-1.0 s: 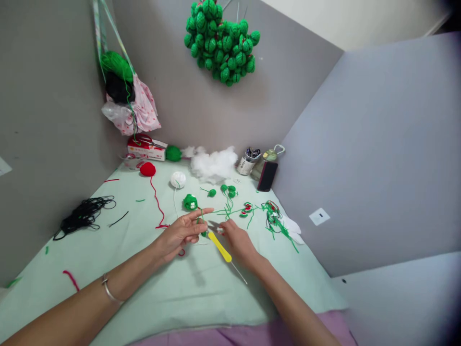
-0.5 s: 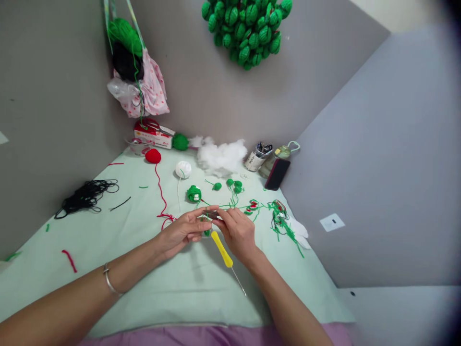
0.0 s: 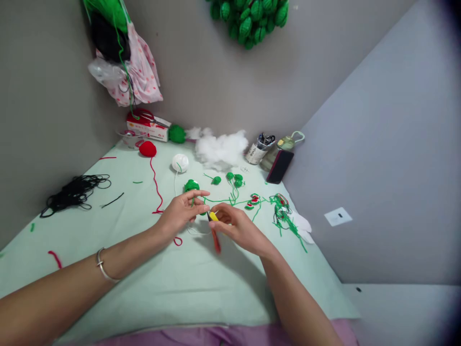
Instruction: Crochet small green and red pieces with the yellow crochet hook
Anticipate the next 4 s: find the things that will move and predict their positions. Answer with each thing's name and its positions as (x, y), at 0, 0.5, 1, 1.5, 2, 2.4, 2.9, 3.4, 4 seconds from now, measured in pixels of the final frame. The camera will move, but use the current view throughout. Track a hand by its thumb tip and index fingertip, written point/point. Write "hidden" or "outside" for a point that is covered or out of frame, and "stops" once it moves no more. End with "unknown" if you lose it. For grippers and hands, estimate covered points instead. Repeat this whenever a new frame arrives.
yellow crochet hook: (213, 217) (239, 193) (223, 208) (225, 212) (218, 218) (233, 209) stops
orange thread snips: (215, 238) (187, 291) (187, 291) (187, 291) (187, 291) (187, 291) (182, 297) (225, 254) (225, 217)
small green crocheted ring: (202, 211) (203, 217) (204, 226) (205, 225) (196, 229) (198, 216) stops
left hand: (212, 207)/(210, 195) (210, 208)/(208, 203) (211, 219)/(210, 220) (210, 217)/(208, 221) (202, 231)/(203, 230) (204, 207)/(199, 213) (206, 203)/(201, 205) stops
right hand: (209, 219)/(210, 215) (231, 193)/(227, 201) (214, 203)/(217, 215) (212, 206)/(215, 218) (208, 211)/(212, 227) (207, 259)/(199, 262) (166, 306)/(186, 267) (227, 231)/(217, 230) (225, 216)/(214, 216)

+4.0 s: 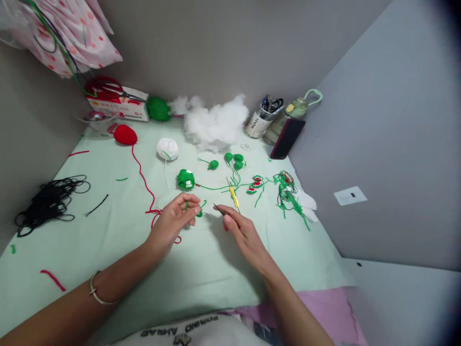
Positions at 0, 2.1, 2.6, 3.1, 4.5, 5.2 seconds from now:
orange thread snips: (225, 212) (230, 201) (213, 219) (263, 207) (229, 231) (221, 204)
small green crocheted ring: (199, 212) (206, 216) (206, 213) (244, 206) (252, 198) (252, 198)
tangled red yarn strand: (155, 216) (155, 216) (155, 216) (155, 216) (127, 207) (125, 203)
green working yarn: (178, 224) (178, 224) (178, 224) (178, 224) (178, 224) (180, 201)
right hand: (225, 215)/(213, 211) (225, 201)/(219, 205) (206, 221)/(201, 212) (241, 207)/(240, 202) (219, 235)/(218, 237) (216, 206)/(209, 208)

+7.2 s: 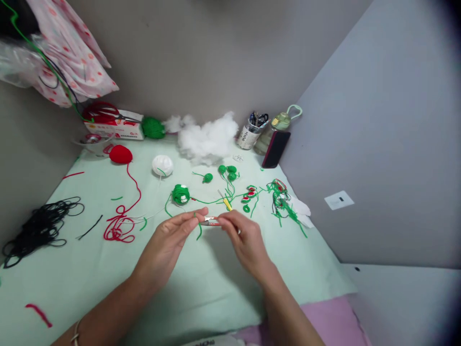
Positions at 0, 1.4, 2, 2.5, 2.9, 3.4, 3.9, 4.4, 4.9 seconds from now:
yellow crochet hook: (227, 204) (207, 220) (205, 218) (251, 217) (241, 214) (238, 224) (237, 222) (234, 234) (238, 224)
green working yarn: (200, 227) (184, 210) (182, 208) (200, 218) (202, 220) (203, 229) (204, 221) (202, 222) (200, 219)
left hand: (201, 216)/(204, 220) (186, 199)/(180, 202) (185, 196)/(180, 199) (209, 211)/(212, 211) (215, 222)/(208, 199) (211, 233)/(215, 213) (210, 224)/(213, 202) (206, 219)/(206, 198) (207, 219)/(203, 196)
right hand: (220, 220)/(216, 224) (226, 233)/(214, 223) (232, 232)/(220, 221) (230, 210)/(218, 210) (221, 212)/(219, 217) (217, 228)/(216, 237) (223, 225)/(211, 230) (215, 232)/(207, 226) (221, 221)/(214, 218)

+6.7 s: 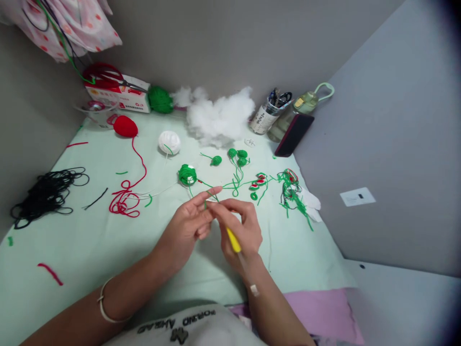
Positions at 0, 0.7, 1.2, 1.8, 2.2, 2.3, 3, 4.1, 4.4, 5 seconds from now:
yellow crochet hook: (233, 239) (252, 207) (234, 238) (267, 209) (233, 239) (265, 222) (257, 210) (266, 203) (261, 213) (248, 239)
green working yarn: (212, 201) (215, 202) (212, 202) (215, 202) (214, 201) (217, 203) (218, 204) (222, 206) (220, 201) (216, 204)
left hand: (221, 205)/(221, 186) (220, 207)/(223, 189) (221, 204)/(224, 191) (221, 207)/(224, 190) (221, 203)/(225, 190) (222, 204)/(225, 192) (226, 207)/(227, 190) (216, 204)/(224, 191) (230, 207)/(227, 184) (232, 211)/(230, 187)
right hand: (225, 216)/(215, 205) (240, 203)/(230, 201) (228, 214)/(217, 206) (248, 205)/(238, 204) (225, 215)/(212, 208) (240, 211)/(229, 206) (235, 206)/(226, 204) (250, 199)/(241, 199) (238, 207)/(229, 205) (233, 214)/(223, 206)

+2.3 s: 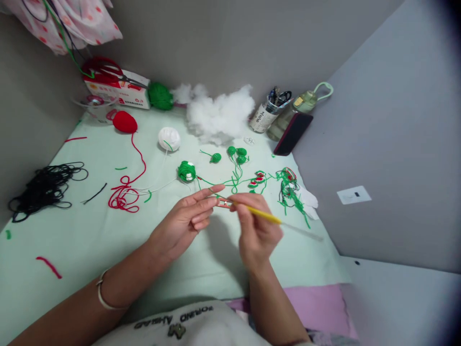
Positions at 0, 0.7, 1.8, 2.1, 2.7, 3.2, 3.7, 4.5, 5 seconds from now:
yellow crochet hook: (264, 215) (255, 204) (265, 198) (260, 207) (246, 232) (263, 192) (268, 197) (269, 213) (277, 218)
left hand: (221, 199)/(224, 187) (225, 202)/(226, 185) (216, 198)/(223, 186) (229, 201)/(227, 179) (231, 205)/(229, 183) (228, 207)/(231, 191) (225, 207)/(228, 192) (223, 204)/(224, 187) (221, 199)/(225, 187)
right hand: (239, 206)/(228, 199) (235, 200)/(225, 198) (249, 193)/(240, 194) (237, 202)/(228, 199) (232, 208)/(222, 199) (252, 192)/(241, 195) (254, 197)/(242, 201) (247, 209)/(235, 205) (245, 210)/(235, 204)

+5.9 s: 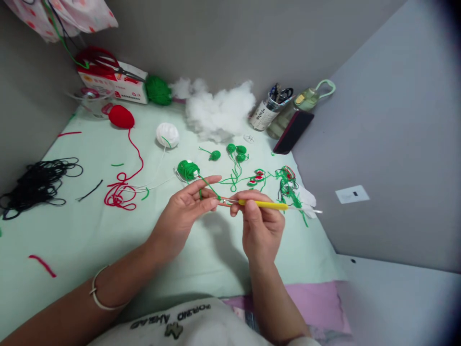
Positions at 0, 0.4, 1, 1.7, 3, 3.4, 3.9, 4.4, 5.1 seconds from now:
yellow crochet hook: (265, 205) (274, 203) (265, 200) (271, 202) (274, 209) (251, 223) (259, 207) (273, 203) (272, 200)
green working yarn: (217, 196) (218, 196) (224, 198) (227, 200) (221, 198) (218, 197) (222, 200) (215, 194) (218, 196)
left hand: (221, 198)/(221, 178) (220, 197)/(223, 182) (227, 203)/(229, 182) (228, 203)/(232, 186) (222, 198)/(226, 183) (226, 198)/(227, 183) (225, 199)/(225, 178) (217, 195)/(218, 177) (221, 196)/(221, 182)
right hand: (245, 201)/(234, 199) (252, 200)/(242, 197) (247, 196)/(242, 193) (251, 198)/(244, 196) (250, 205)/(240, 200) (230, 209)/(221, 201) (241, 201)/(230, 197) (249, 201)/(239, 196) (257, 196)/(248, 194)

